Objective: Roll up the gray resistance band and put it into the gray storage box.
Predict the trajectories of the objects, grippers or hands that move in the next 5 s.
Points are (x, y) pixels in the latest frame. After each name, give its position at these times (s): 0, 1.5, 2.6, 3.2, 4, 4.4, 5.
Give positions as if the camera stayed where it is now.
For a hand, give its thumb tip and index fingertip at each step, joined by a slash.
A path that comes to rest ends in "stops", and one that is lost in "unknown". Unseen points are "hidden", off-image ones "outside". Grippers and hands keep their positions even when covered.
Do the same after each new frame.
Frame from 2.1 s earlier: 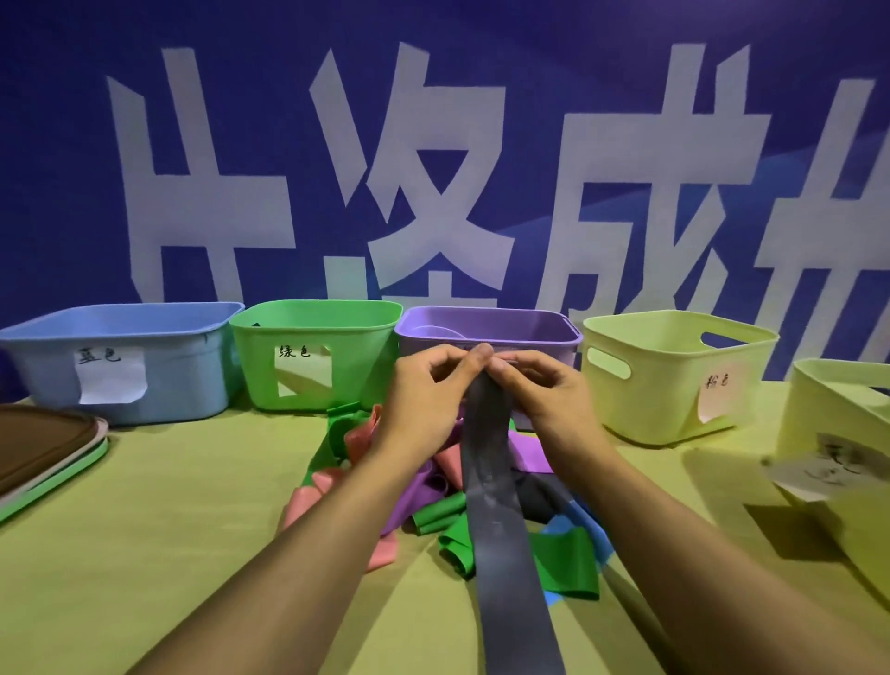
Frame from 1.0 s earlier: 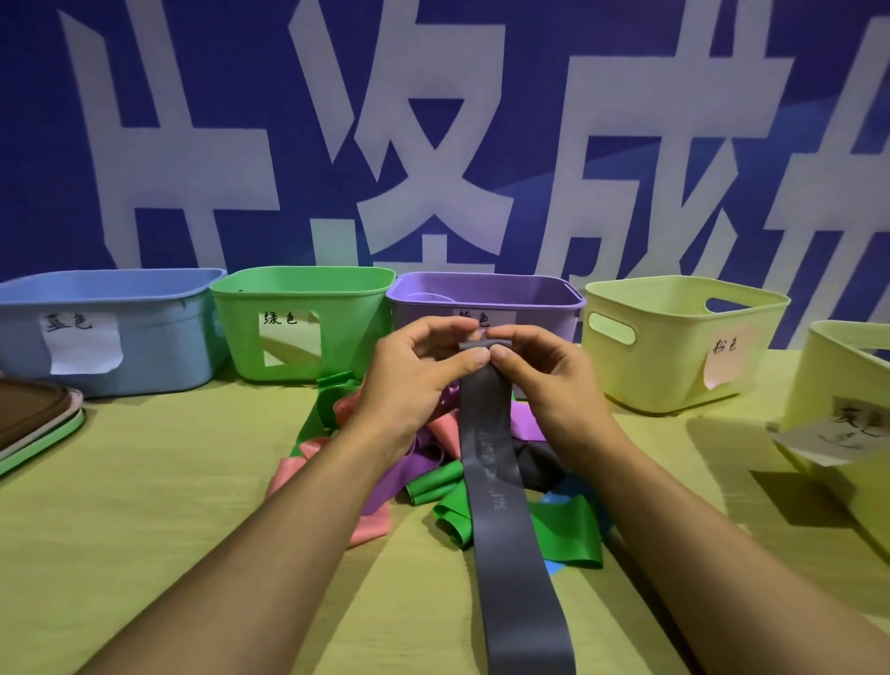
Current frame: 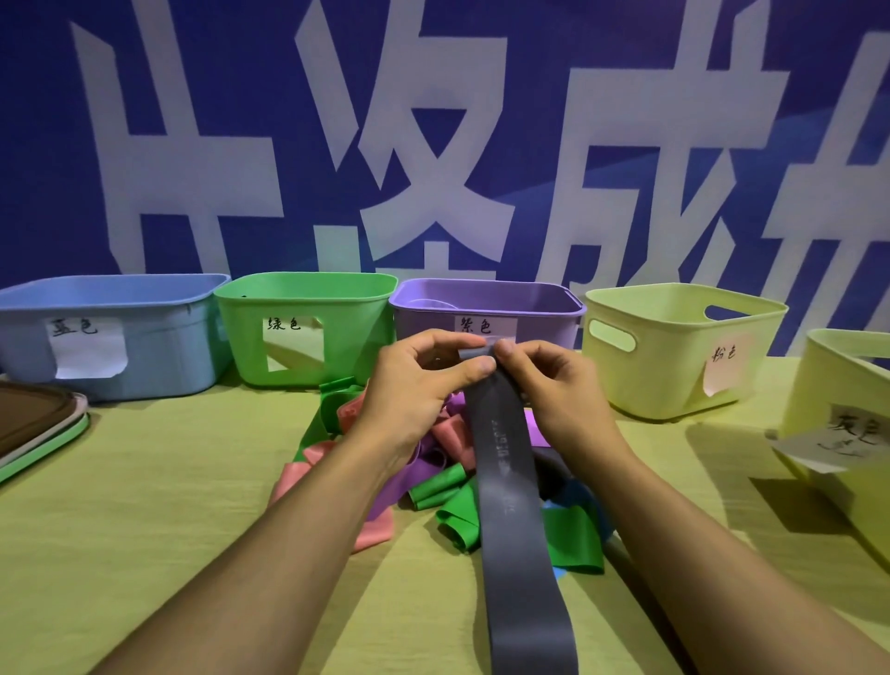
gray resistance band: (510, 508) (500, 487) (503, 465) (492, 448) (508, 427) (501, 420) (482, 407)
left hand: (491, 367)/(483, 343) (500, 343)/(485, 336) (496, 370)/(487, 348) (486, 342)/(493, 367) (504, 373)/(501, 357) (490, 373)/(493, 349) (483, 337)/(489, 349)
right hand: (501, 346)/(489, 358) (499, 356)/(491, 353) (501, 350)/(490, 367) (498, 355)/(489, 350) (517, 334)/(507, 362) (508, 348)/(500, 348) (491, 366)/(492, 333)

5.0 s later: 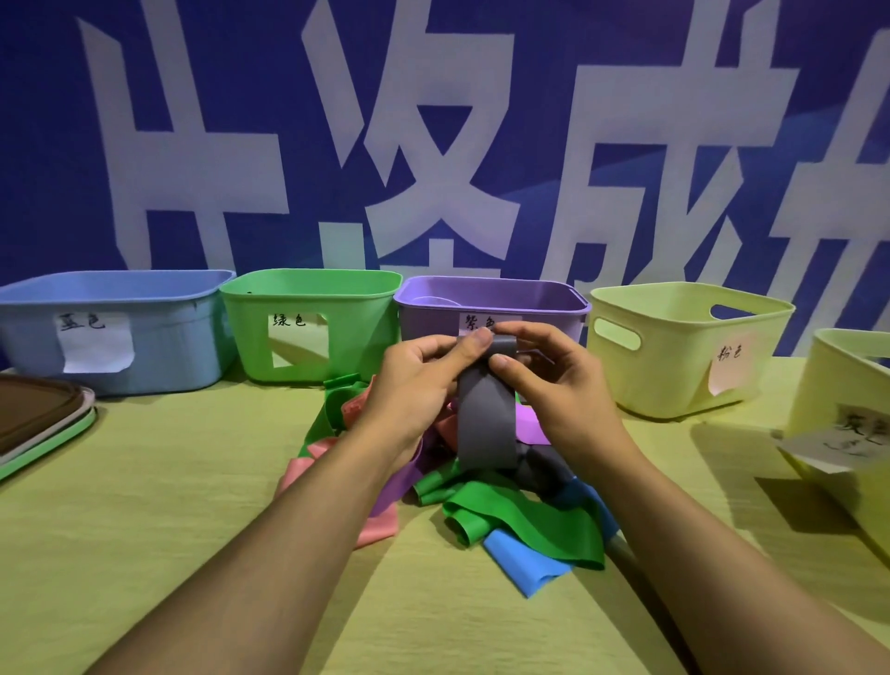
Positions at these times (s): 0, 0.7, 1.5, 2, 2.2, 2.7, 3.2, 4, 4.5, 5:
gray resistance band: (487, 404) (499, 400) (481, 384) (503, 382) (495, 372) (493, 371) (490, 352) (492, 349) (604, 293) outside
left hand: (489, 334)/(495, 346) (499, 380)/(494, 345) (484, 323)/(498, 375) (502, 370)/(511, 370) (509, 386)/(501, 371) (503, 359)/(499, 350) (492, 367)/(491, 338) (479, 340)/(504, 342) (528, 322)/(548, 340) (660, 320)/(667, 345)
right hand: (496, 363)/(497, 330) (504, 336)/(485, 365) (484, 373)/(478, 344) (522, 327)/(501, 394) (512, 334)/(504, 392) (507, 346)/(499, 365) (504, 356)/(494, 355) (494, 351)/(487, 340) (598, 284)/(592, 283) outside

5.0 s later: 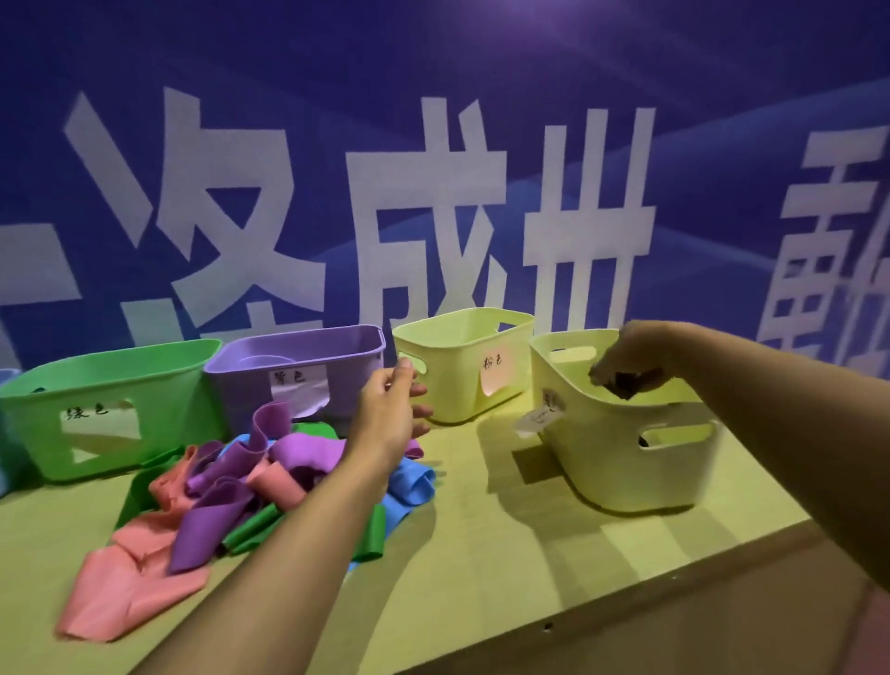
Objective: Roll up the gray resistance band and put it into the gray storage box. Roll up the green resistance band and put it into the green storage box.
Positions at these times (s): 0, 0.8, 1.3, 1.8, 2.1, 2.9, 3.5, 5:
green resistance band: (371, 532) (371, 532) (339, 533) (353, 518) (297, 492) (275, 408) (232, 408) (284, 423)
left hand: (402, 356)/(418, 372) (338, 374)/(350, 388) (306, 502)/(305, 493) (319, 517)/(311, 514) (279, 444)/(269, 505) (234, 316)/(209, 266) (176, 266)/(172, 258) (209, 310)/(217, 301)
right hand: (594, 386)/(618, 379) (437, 344)/(453, 357) (322, 535)/(331, 513) (351, 533)/(372, 514) (314, 448)/(313, 451) (217, 279)/(228, 289) (218, 445)/(236, 439) (235, 377)/(249, 362)

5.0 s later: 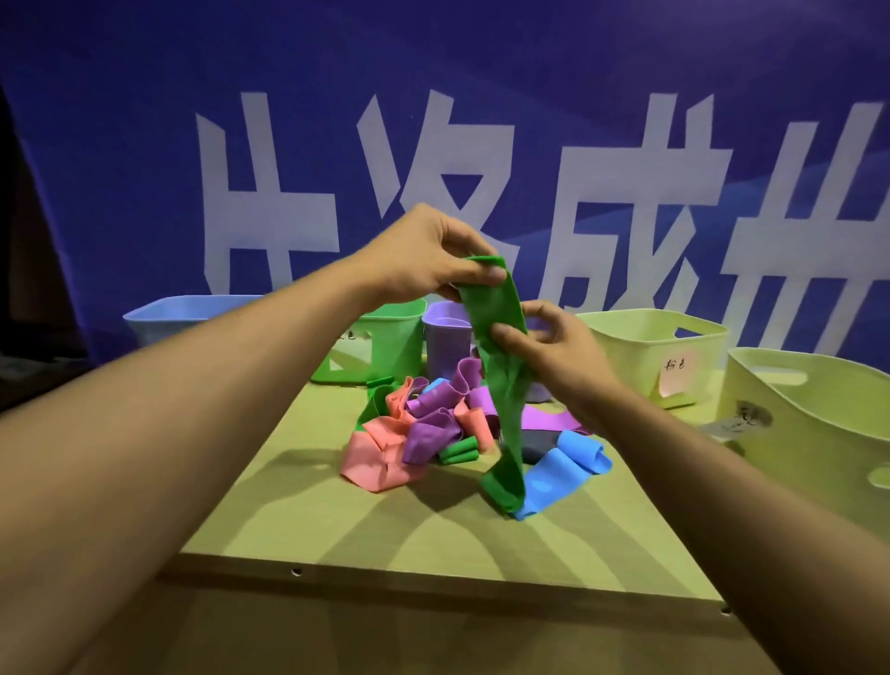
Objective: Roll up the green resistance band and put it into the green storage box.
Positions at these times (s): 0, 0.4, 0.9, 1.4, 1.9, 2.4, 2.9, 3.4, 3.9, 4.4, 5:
green resistance band: (505, 373) (492, 395) (485, 410) (488, 432) (492, 443) (494, 456) (493, 452) stops
left hand: (497, 275)/(500, 268) (481, 267)/(476, 262) (486, 295)/(479, 289) (498, 326)/(495, 320) (504, 347)/(494, 334) (485, 350)/(485, 341) (485, 355)/(480, 339) (482, 343)/(481, 340) (485, 356)/(483, 339) (485, 337)/(484, 358) (489, 357)/(487, 347)
right hand: (493, 328)/(499, 319) (477, 404)/(480, 418) (478, 491)/(515, 458) (521, 362)/(528, 349) (504, 326)/(501, 327) (496, 350)/(494, 343) (494, 351)/(496, 336) (494, 349)/(497, 330) (500, 348)/(493, 353) (498, 353)/(491, 344) (496, 344)/(490, 359)

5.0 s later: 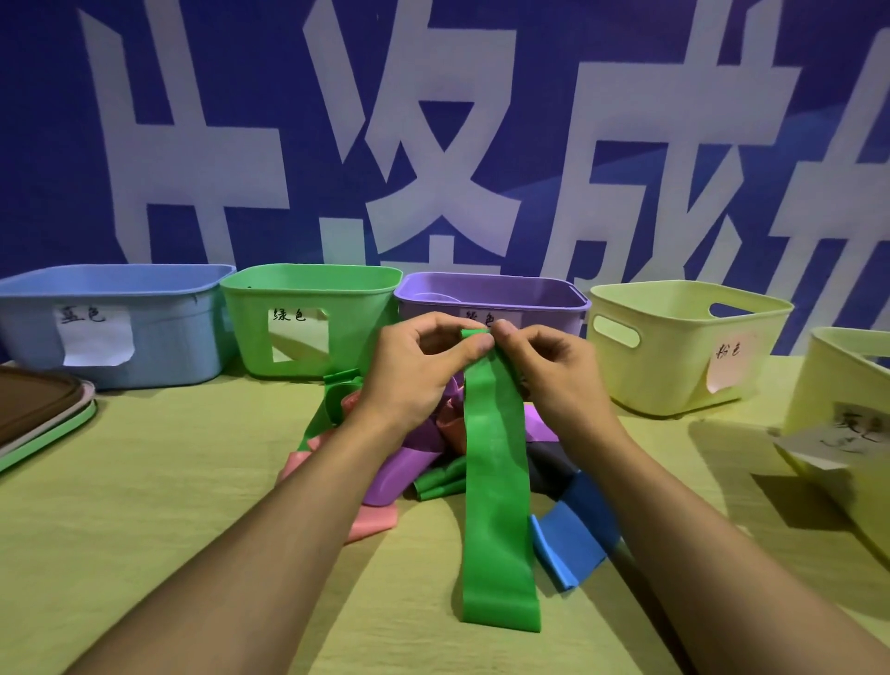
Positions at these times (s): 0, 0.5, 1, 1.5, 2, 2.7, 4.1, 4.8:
green resistance band: (496, 476) (484, 461) (478, 459) (479, 448) (480, 429) (479, 417) (483, 397) (474, 387)
left hand: (487, 344)/(484, 330) (490, 323)/(471, 314) (482, 314)/(476, 354) (481, 338)/(477, 348) (481, 326)/(483, 342) (481, 337)/(479, 344) (483, 347)/(481, 338) (479, 321)/(478, 347)
right hand: (499, 325)/(489, 347) (491, 343)/(485, 330) (488, 349)/(482, 329) (501, 323)/(490, 357) (490, 340)/(486, 330) (505, 320)/(491, 357) (498, 329)/(493, 345) (492, 344)/(489, 325)

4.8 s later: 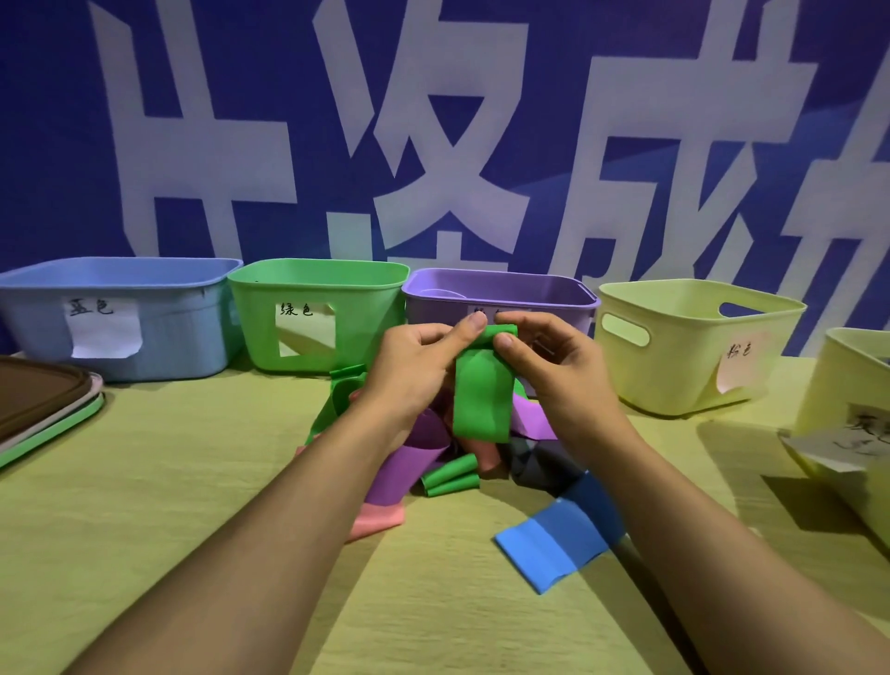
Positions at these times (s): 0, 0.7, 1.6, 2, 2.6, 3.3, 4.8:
green resistance band: (483, 384) (494, 375) (494, 359) (490, 354) (485, 347) (473, 341) hidden
left hand: (489, 317)/(488, 344) (489, 351)/(484, 331) (488, 346)/(488, 338) (492, 359)/(489, 335) (485, 332)/(483, 352) (485, 338)/(479, 338) (402, 241)/(391, 248)
right hand: (502, 341)/(498, 321) (510, 325)/(496, 350) (518, 314)/(493, 356) (507, 331)/(494, 351) (492, 351)/(487, 335) (499, 342)/(487, 339) (470, 357)/(469, 353)

